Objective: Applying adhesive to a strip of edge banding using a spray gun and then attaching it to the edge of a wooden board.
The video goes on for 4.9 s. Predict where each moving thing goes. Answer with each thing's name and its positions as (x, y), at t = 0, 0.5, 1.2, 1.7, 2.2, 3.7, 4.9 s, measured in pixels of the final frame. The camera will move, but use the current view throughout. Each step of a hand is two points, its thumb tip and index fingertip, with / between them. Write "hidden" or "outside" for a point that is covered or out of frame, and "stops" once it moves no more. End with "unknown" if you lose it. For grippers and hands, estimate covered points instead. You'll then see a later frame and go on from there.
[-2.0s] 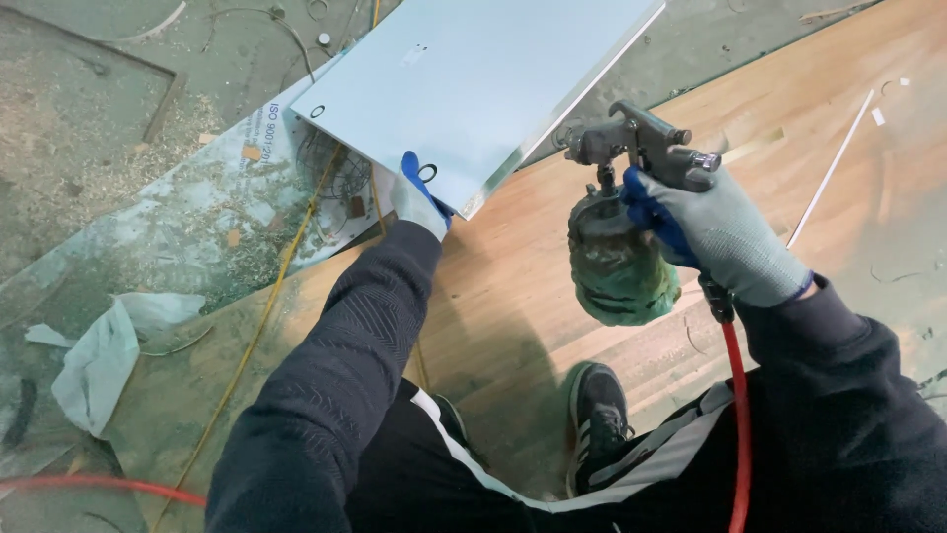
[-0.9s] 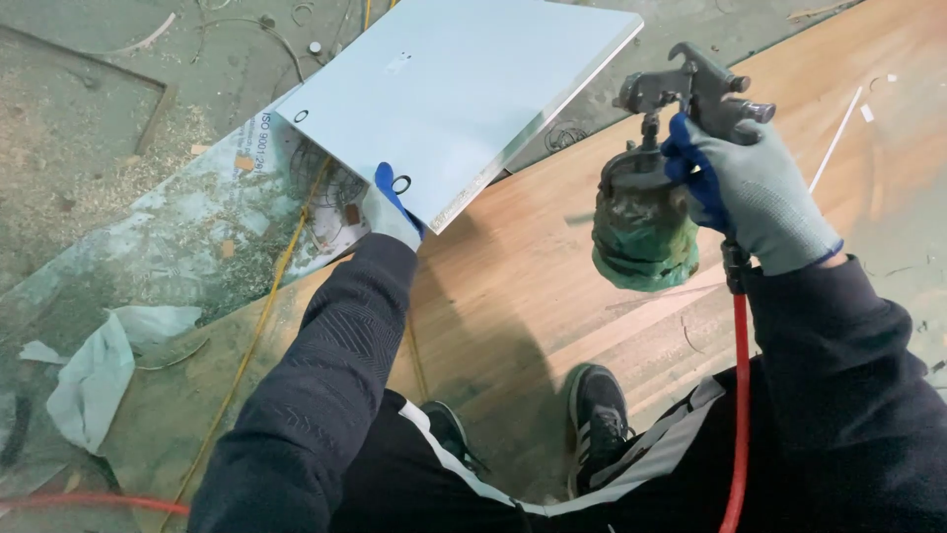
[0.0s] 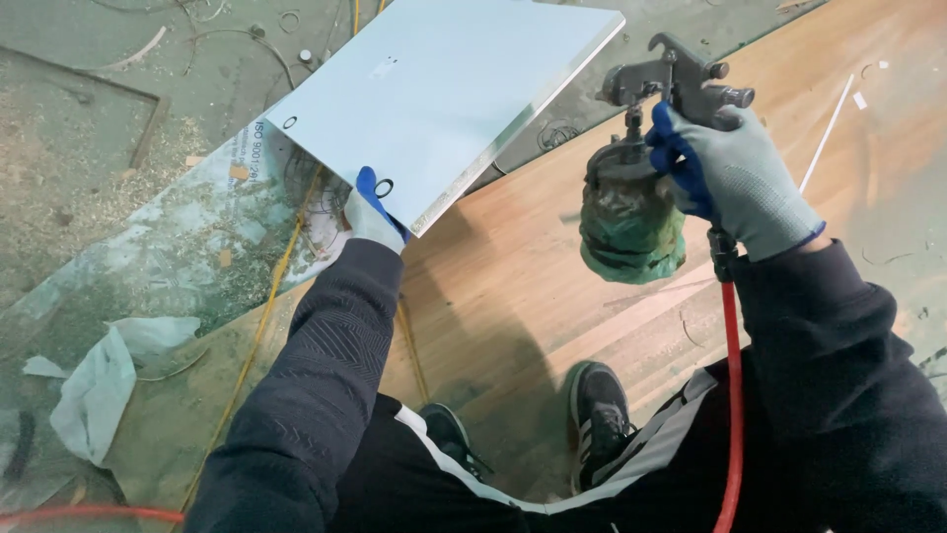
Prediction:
white wooden board: (438, 95) (436, 98) (433, 98) (433, 100) (434, 101) (335, 42) (371, 63)
spray gun with red hose: (645, 157) (651, 154) (670, 138) (670, 140) (693, 125) (548, 70) (492, 231)
left hand: (370, 169)/(381, 158) (370, 169)/(381, 152) (363, 172)/(374, 159) (365, 172)/(375, 152) (366, 171)/(373, 151) (277, 65)/(306, 55) (286, 95)/(301, 75)
right hand: (683, 101)/(662, 123) (664, 91)/(675, 130) (693, 70)/(698, 117) (694, 69)/(696, 119) (743, 56)/(730, 98) (574, 80)/(609, 43) (636, 235)/(624, 228)

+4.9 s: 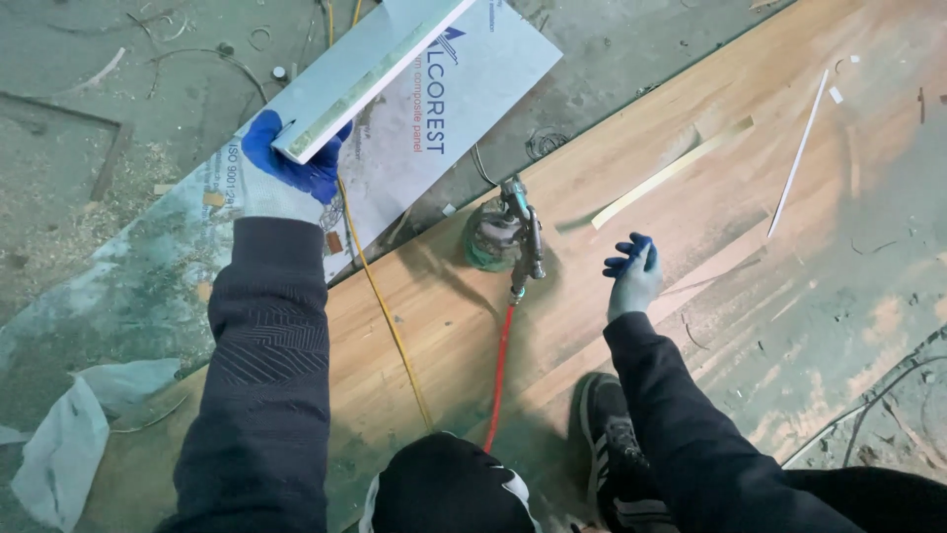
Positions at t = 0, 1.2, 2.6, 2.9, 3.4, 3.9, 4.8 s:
white wooden board: (370, 71) (406, 65) hidden hidden hidden hidden hidden
edge banding strip: (670, 170) (701, 118) hidden hidden hidden hidden hidden
left hand: (280, 109)/(293, 87) (319, 117)/(316, 107) unknown
right hand: (646, 237)/(632, 231) (627, 223)/(619, 211) outside outside unknown

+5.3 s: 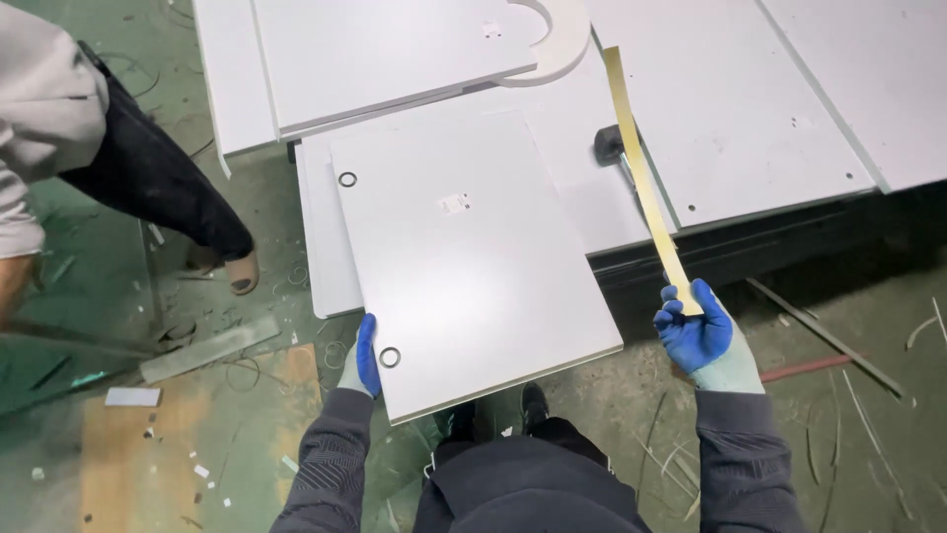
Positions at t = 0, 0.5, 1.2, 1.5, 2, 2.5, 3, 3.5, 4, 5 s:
white wooden board: (466, 259) (474, 244) (469, 232) (473, 230) (473, 222) (471, 224) (473, 227) (489, 255) stops
edge banding strip: (641, 181) (611, 167) (621, 165) (576, 189) (539, 204) (548, 242) (546, 262) (563, 285) (551, 292) (696, 311)
left hand: (392, 311)/(395, 309) (392, 311)/(398, 323) (384, 293)/(383, 313) (394, 310)/(392, 326) (392, 312)/(391, 322) (391, 307)/(392, 318) (402, 331)/(373, 315) (628, 447)/(580, 411) (612, 448)/(561, 437) (637, 429)/(611, 421)
right hand: (695, 281)/(676, 281) (694, 234)/(675, 240) (688, 242)/(671, 247) (647, 263)/(628, 269) (614, 286)/(595, 291) (621, 324)/(602, 327) (632, 351)/(612, 355) (601, 376)/(570, 358) (579, 404)/(545, 384) (595, 391)/(573, 374)

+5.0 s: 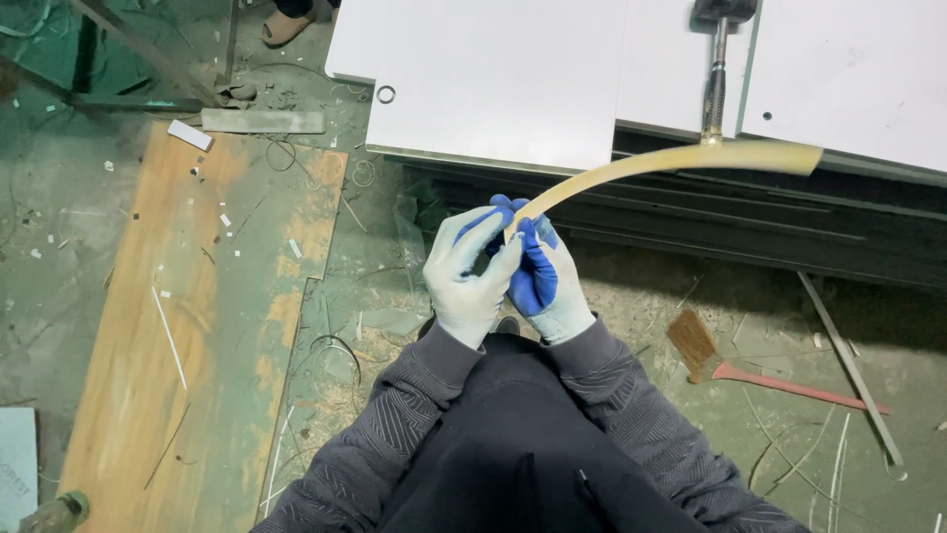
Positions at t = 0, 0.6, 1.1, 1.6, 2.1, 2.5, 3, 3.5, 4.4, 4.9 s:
edge banding strip: (658, 158) (798, 179) (786, 237) (737, 239) (619, 239) (596, 232) (575, 243) (522, 220) (479, 204) (503, 165)
left hand: (525, 236)/(502, 214) (643, 243)/(639, 212) (597, 237)/(595, 209) (497, 224)/(493, 203) (436, 210)/(438, 196) (406, 198)/(409, 195) (356, 191)/(368, 190) (344, 189)/(345, 188) (332, 185)/(323, 165) (365, 150)/(365, 144)
right hand: (525, 220)/(515, 199) (637, 230)/(629, 214) (720, 266)/(650, 222) (870, 238)/(850, 170) (807, 192)/(809, 143) (782, 180)/(817, 143) (757, 203)/(787, 158) (677, 189)/(699, 174) (635, 215)/(647, 202) (631, 186)/(639, 176)

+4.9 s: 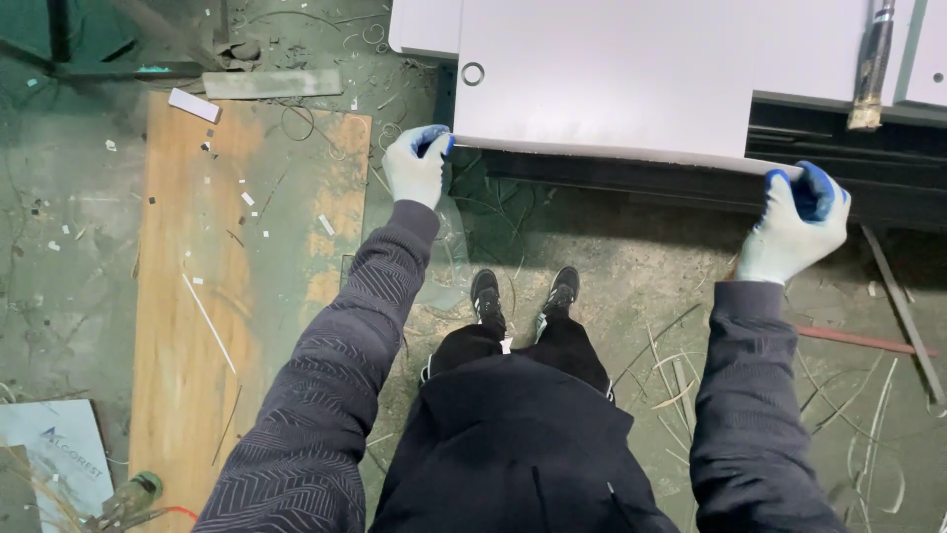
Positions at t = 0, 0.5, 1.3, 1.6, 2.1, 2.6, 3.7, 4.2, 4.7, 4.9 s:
right hand: (782, 175)/(799, 165) (784, 185)/(796, 176) (789, 191)/(802, 180) (790, 188)/(801, 176) (783, 189)/(795, 176) (780, 183)/(788, 173) (775, 190)/(782, 179) (771, 193)/(780, 182) stops

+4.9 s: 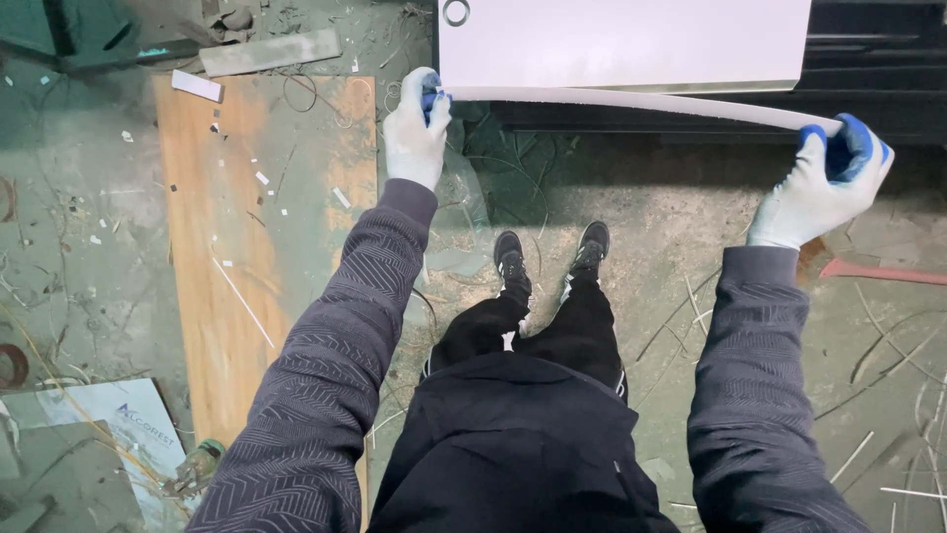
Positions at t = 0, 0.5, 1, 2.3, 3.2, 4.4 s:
left hand: (440, 98)/(435, 76) (443, 103)/(431, 59) (447, 104)/(444, 86) (455, 103)/(466, 98) (478, 100)/(460, 94) (500, 100)/(493, 71)

